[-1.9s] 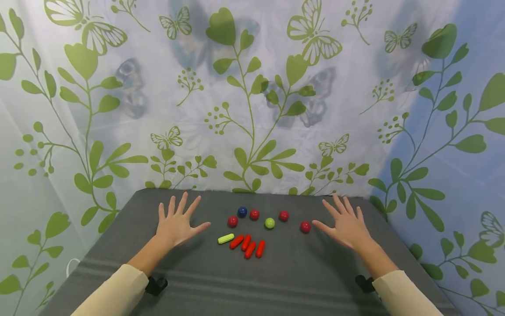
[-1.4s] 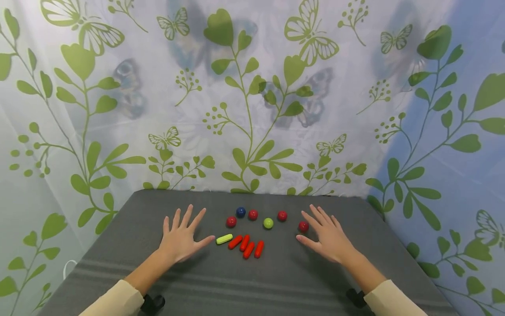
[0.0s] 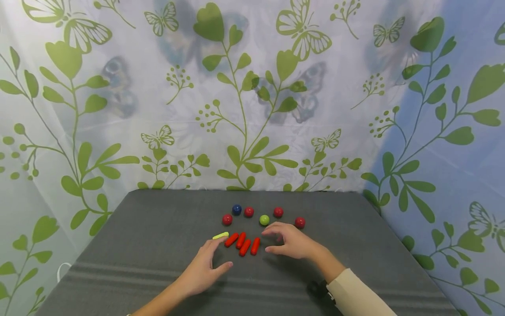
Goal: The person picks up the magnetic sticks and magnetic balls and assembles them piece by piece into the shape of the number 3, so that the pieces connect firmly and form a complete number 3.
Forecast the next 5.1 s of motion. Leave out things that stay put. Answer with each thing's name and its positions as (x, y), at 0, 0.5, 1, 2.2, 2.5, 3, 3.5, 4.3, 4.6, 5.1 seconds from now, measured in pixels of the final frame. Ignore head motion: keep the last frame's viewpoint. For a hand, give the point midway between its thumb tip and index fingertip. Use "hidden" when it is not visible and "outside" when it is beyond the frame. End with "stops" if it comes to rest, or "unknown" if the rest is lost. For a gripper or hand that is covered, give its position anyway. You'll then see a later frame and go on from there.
red magnetic stick: (256, 247) (256, 247) (255, 247) (261, 262) (261, 269) (258, 275) (258, 276) (261, 284) (261, 289) (262, 293)
left hand: (234, 252) (238, 265) (239, 269) (246, 270) (252, 273) (259, 280) (260, 282) (260, 289) (261, 294) (262, 298)
right hand: (267, 243) (261, 244) (260, 245) (270, 265) (270, 273) (267, 279) (273, 271) (294, 248) (301, 237) (307, 222)

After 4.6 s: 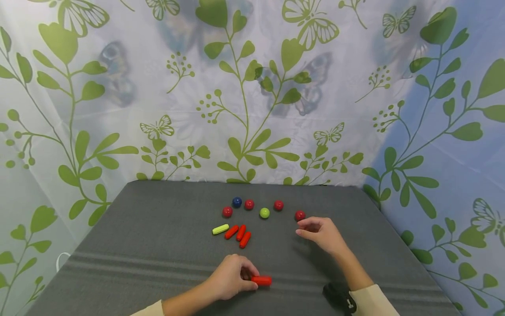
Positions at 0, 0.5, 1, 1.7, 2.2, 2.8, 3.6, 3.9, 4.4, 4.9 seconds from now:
red magnetic ball: (300, 215) (300, 215) (300, 216) (300, 215) (301, 216) (298, 222) (290, 254) (287, 266) (283, 283) (283, 285)
right hand: (301, 230) (307, 216) (305, 214) (304, 215) (305, 216) (302, 224) (294, 256) (291, 268) (286, 284) (285, 287)

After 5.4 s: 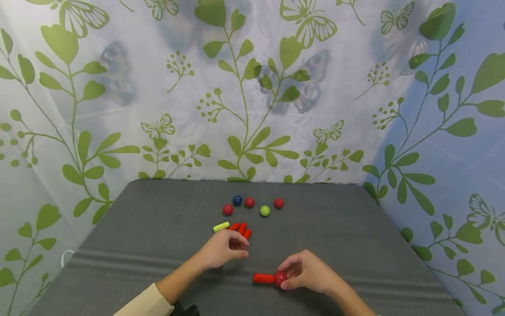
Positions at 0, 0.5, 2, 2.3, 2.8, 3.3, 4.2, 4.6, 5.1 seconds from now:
red magnetic ball: (228, 210) (228, 210) (228, 208) (227, 208) (228, 208) (230, 215) (239, 239) (239, 253) (242, 271)
left hand: (251, 253) (239, 219) (233, 209) (233, 209) (233, 210) (235, 218) (244, 242) (245, 256) (247, 274)

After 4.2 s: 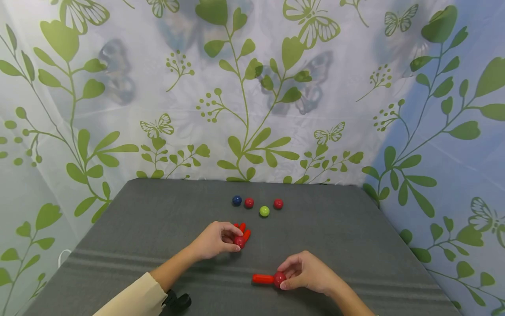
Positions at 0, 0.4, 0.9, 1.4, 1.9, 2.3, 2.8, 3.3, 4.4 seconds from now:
red magnetic ball: (239, 241) (240, 256) (242, 274) (245, 277) stops
left hand: (244, 244) (245, 258) (248, 277) (251, 281) (253, 281) (261, 280) stops
right hand: (284, 282) (284, 282) (283, 281) (283, 282) (283, 282) (283, 281) (283, 281) (283, 280) (254, 236)

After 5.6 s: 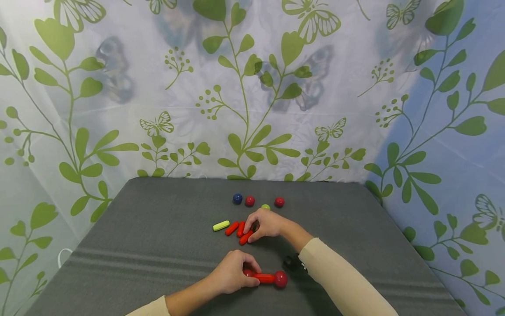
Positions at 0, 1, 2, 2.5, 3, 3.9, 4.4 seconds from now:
red magnetic stick: (246, 237) (247, 241) (263, 242) (272, 243) (280, 252) (279, 262) (278, 262)
left hand: (263, 282) (263, 282) (271, 280) (276, 281) stops
right hand: (250, 239) (250, 243) (263, 241) (274, 241) (281, 248) (281, 258) (280, 258)

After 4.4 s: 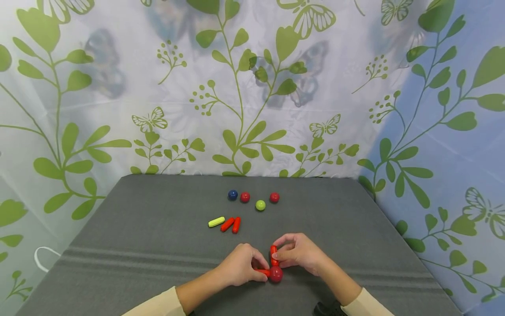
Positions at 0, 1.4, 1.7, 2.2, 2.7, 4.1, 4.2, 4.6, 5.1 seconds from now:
right hand: (276, 253) (277, 252) (279, 249) (286, 223) (286, 213) (283, 200) (283, 200) (283, 199) (279, 198)

